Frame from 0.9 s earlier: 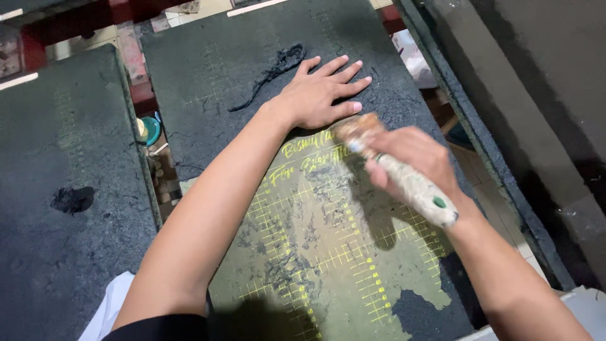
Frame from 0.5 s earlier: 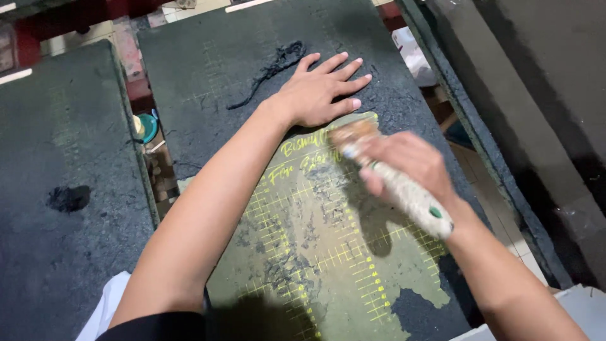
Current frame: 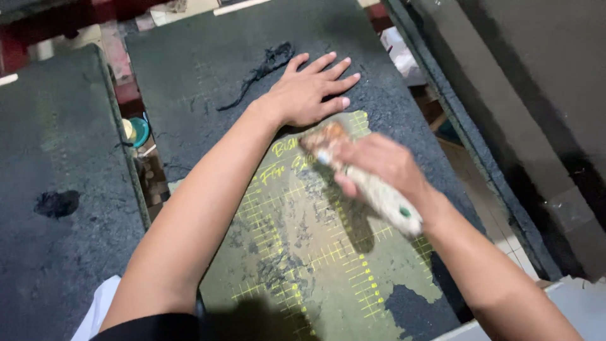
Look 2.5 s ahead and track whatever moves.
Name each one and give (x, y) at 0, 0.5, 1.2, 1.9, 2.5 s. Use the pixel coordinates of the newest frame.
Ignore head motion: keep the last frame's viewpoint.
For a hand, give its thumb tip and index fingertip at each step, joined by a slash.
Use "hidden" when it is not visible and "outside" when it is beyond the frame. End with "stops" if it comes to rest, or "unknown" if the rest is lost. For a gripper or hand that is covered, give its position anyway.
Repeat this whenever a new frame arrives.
rusty scraper with white handle: (360, 178) (381, 170) (362, 175) (362, 188) (276, 237)
left hand: (347, 100)/(359, 75) (346, 98)/(358, 74) (347, 97)/(358, 72) (237, 158)/(220, 91) (248, 154)/(246, 101)
right hand: (340, 174)/(340, 155) (354, 152)/(360, 143) (339, 167)/(354, 154) (328, 187)/(327, 156) (258, 242)/(246, 220)

